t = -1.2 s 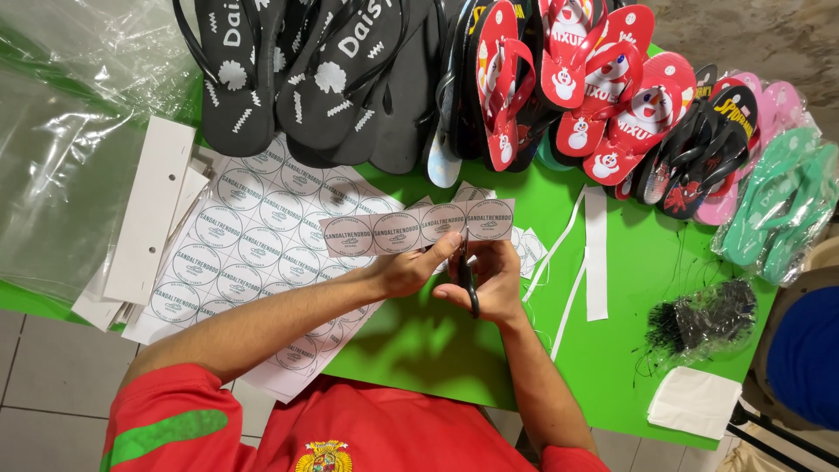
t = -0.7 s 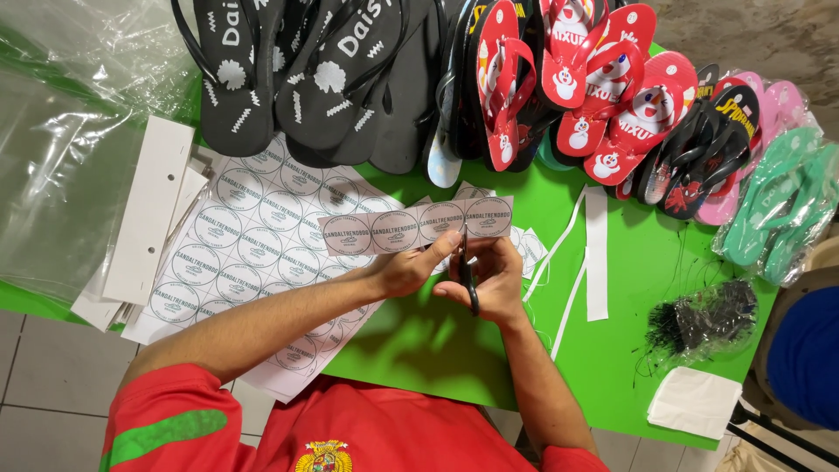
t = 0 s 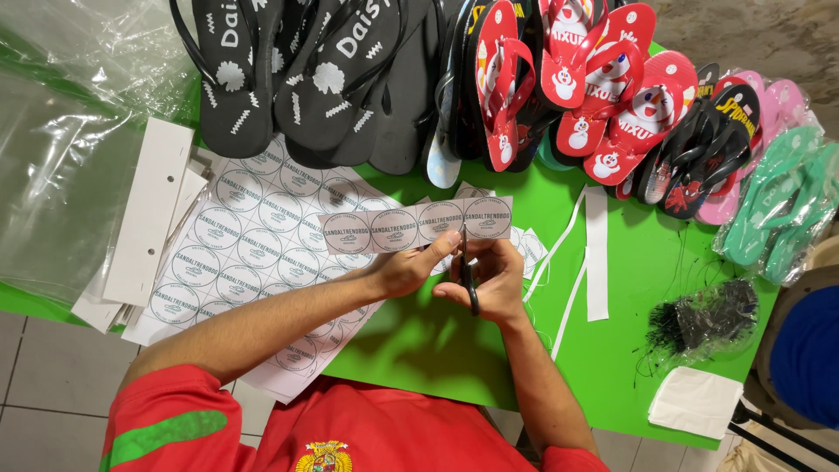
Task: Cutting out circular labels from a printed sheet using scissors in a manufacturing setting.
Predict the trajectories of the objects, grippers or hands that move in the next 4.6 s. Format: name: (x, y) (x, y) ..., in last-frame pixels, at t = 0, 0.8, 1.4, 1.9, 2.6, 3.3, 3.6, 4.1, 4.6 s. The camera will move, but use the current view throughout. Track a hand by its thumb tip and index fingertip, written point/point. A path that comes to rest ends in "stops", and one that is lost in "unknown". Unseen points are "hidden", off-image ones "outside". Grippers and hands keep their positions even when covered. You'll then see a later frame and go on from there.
paper strip of circular labels: (416, 226) (418, 229) (429, 223) (428, 232) stops
left hand: (465, 243)/(476, 246) (459, 247)/(467, 264) (451, 243)/(448, 261) (461, 246)/(458, 270) (461, 246)/(457, 270) stops

